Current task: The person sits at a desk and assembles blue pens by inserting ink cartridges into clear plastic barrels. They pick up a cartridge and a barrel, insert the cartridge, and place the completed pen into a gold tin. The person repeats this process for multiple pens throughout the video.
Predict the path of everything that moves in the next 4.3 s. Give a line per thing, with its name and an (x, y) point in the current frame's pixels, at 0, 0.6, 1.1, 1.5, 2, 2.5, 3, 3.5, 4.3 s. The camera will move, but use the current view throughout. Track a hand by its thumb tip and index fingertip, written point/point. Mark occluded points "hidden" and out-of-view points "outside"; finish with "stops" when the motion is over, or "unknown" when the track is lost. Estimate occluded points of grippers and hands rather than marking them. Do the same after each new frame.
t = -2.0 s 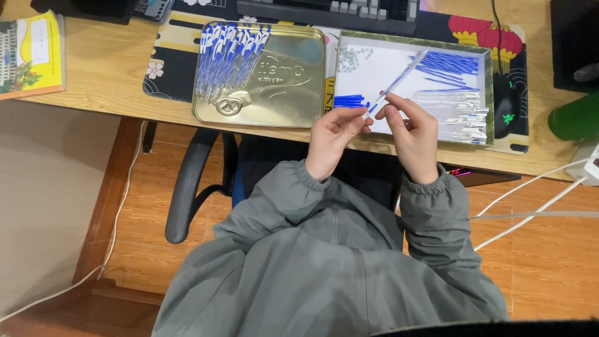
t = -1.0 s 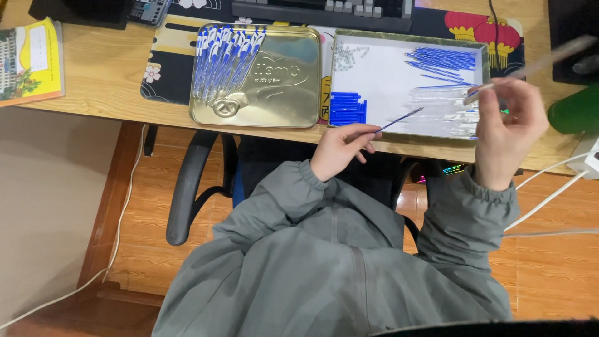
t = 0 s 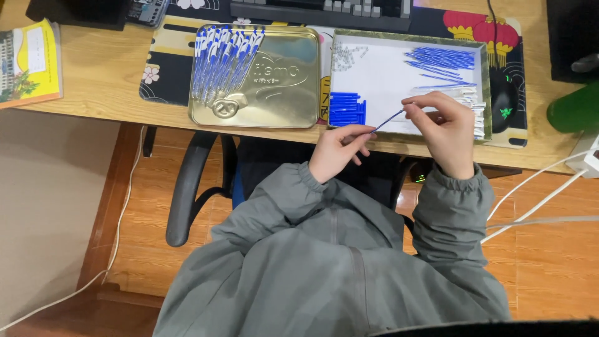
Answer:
blue ink cartridge: (389, 119) (341, 86) (394, 54) hidden hidden hidden hidden hidden hidden
clear pen barrel with white clip: (251, 56) (251, 56) (251, 56) (251, 56) (251, 56) (251, 56) (251, 56) (261, 56) (361, 148)
left hand: (367, 137)/(373, 128) (335, 115)/(338, 106) (322, 105)/(326, 95) (270, 76)/(263, 68) (271, 78)/(264, 71) (272, 77)/(265, 71) (272, 77)/(265, 71) (254, 78)/(255, 57) (362, 142)/(374, 130)
right hand: (405, 104)/(404, 101) (343, 60)/(347, 56) (394, 67)/(392, 59) (461, 58)/(468, 36) (449, 74)/(441, 70) (444, 81)/(444, 86) (444, 78)/(448, 92) (449, 71)/(444, 69) (403, 117)/(387, 104)

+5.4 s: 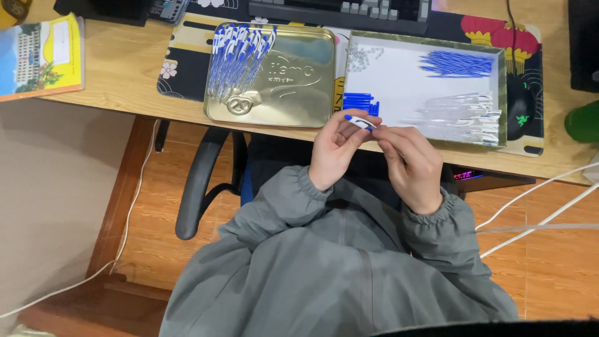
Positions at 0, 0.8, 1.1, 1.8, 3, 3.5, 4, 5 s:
clear pen barrel with white clip: (365, 126) (369, 141) (361, 146) (324, 117) (325, 132) (364, 136) (407, 117) (449, 115)
blue pen plunger: (349, 118) (390, 132) (391, 136) (363, 121) hidden hidden hidden hidden
left hand: (364, 130)/(364, 111) (381, 145)/(384, 127) (380, 144)/(382, 143) (332, 109)/(346, 109) (304, 100)/(315, 92) (337, 116)/(348, 106) (379, 149)/(384, 144) (378, 154)/(382, 150)
right hand: (381, 140)/(375, 133) (389, 132)/(390, 119) (399, 130)/(394, 127) (373, 123)/(371, 121) (346, 157)/(333, 138) (360, 147)/(354, 137) (408, 113)/(409, 115) (456, 122)/(449, 110)

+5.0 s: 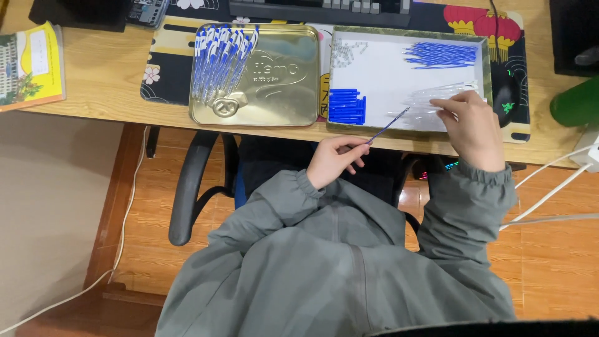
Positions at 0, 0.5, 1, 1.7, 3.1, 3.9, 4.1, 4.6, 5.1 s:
blue ink cartridge: (387, 125) (383, 128) (381, 115) (362, 83) (391, 58) stops
clear pen barrel with white clip: hidden hidden hidden hidden (415, 96) (390, 103) (382, 101) (371, 100) (399, 95)
left hand: (366, 149)/(370, 144) (363, 148)/(367, 143) (359, 142)/(363, 137) (357, 138)/(362, 122) (379, 165)/(388, 166) (378, 164)/(388, 166) (378, 164)/(388, 166) (378, 165)/(389, 166) (378, 171)/(389, 170)
right hand: (441, 112)/(434, 101) (394, 112)/(392, 105) (367, 78)/(370, 62) (379, 86)/(367, 82) (421, 86)/(413, 81) (387, 85)/(389, 87) (379, 89)/(379, 87) (371, 77)/(366, 77) (526, 55)/(522, 63)

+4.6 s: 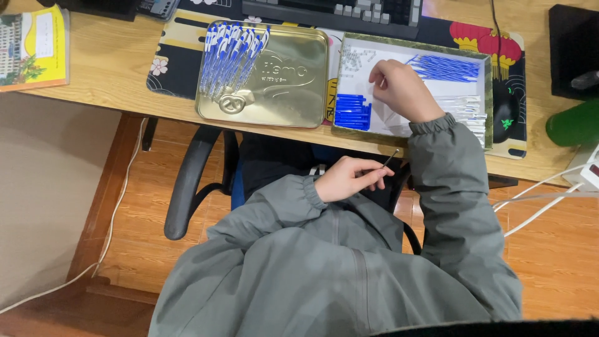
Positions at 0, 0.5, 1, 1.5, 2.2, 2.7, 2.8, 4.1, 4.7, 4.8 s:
clear pen barrel with white clip: (377, 109) (405, 104) stops
thin dark metal tool: (388, 160) (392, 166) (395, 171) (393, 171) (393, 172) (392, 170) (391, 169) (388, 133) (384, 121) (395, 119)
black computer mouse: (504, 111) (504, 111) (514, 109) (514, 117) (512, 120) (512, 120) (513, 120) (515, 131) stops
clear pen barrel with white clip: hidden (258, 54) (258, 54) (258, 54) (258, 54) (258, 54) (258, 54) (260, 54) (360, 110) (373, 123)
blue pen plunger: hidden hidden hidden hidden hidden hidden hidden (265, 40) (381, 101) (392, 105)
left hand: (383, 173)/(393, 174) (382, 179)/(393, 178) (387, 182)/(396, 182) (385, 182)/(395, 182) (384, 184)/(393, 183) (383, 181)/(394, 179) (383, 181)/(394, 179) (268, 66)/(258, 54) (357, 111)/(369, 100) (375, 126)/(381, 113)
right hand: (380, 86)/(375, 85) (530, 76)/(526, 83) (501, 122)/(527, 91) (502, 137)/(525, 111) (504, 134)/(524, 113) (503, 133)/(526, 111) (502, 132)/(529, 110) (393, 127)/(385, 129) (401, 121)/(392, 118) (411, 119)/(402, 117)

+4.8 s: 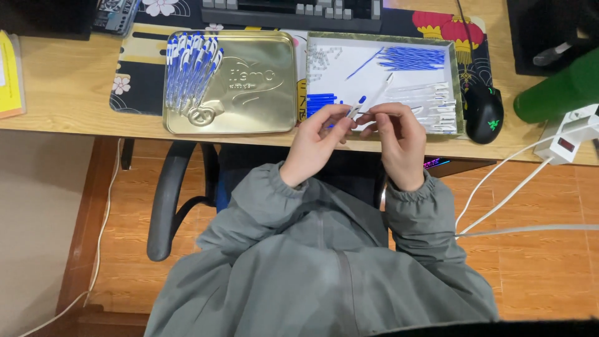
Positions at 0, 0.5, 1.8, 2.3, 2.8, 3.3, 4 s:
thin dark metal tool: (365, 114) (367, 116) (349, 120) (347, 123) hidden hidden hidden
clear pen barrel with white clip: (344, 120) (342, 124) (338, 115) (341, 127) (340, 129) (353, 132) (389, 114)
blue pen plunger: (361, 100) (341, 96) (320, 106) (327, 109) (325, 110) (322, 111) hidden
left hand: (347, 122)/(352, 109) (337, 113)/(341, 100) (333, 115)/(332, 99) (336, 120)/(335, 103) (330, 117)/(330, 101) (312, 100)/(317, 98) (339, 101)/(330, 105)
right hand: (380, 112)/(371, 111) (390, 116)/(378, 112) (359, 128)/(351, 121) (365, 130)/(351, 123) (336, 138)/(343, 141) (349, 136)/(351, 128) (379, 123)/(382, 116)

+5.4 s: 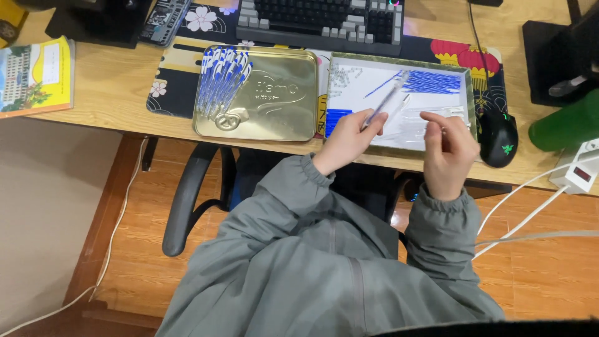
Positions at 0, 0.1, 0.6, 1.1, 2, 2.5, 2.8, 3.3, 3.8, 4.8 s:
clear pen barrel with white clip: (386, 101) (402, 123) (487, 138) (442, 131) (442, 131) hidden hidden hidden hidden hidden
blue ink cartridge: (384, 103) (398, 125) (398, 152) (384, 131) (379, 124) (391, 140) (389, 146) (369, 139) (363, 136) (390, 97)
left hand: (384, 116)/(375, 136) (395, 135)/(384, 147) (403, 163)/(388, 163) (383, 142)/(381, 158) (377, 136)/(379, 153) (390, 150)/(385, 163) (383, 157)/(384, 171) (362, 153)/(371, 165) (359, 151)/(366, 163) (313, 108)/(323, 97)
right hand: (435, 120)/(423, 116) (409, 128)/(413, 111) (499, 132)/(482, 129) (443, 133)/(444, 120) (450, 132)/(451, 123) (405, 126)/(400, 125) (424, 113)/(417, 113) (348, 87)/(349, 92) (346, 64)/(351, 84) (410, 88)/(401, 80)

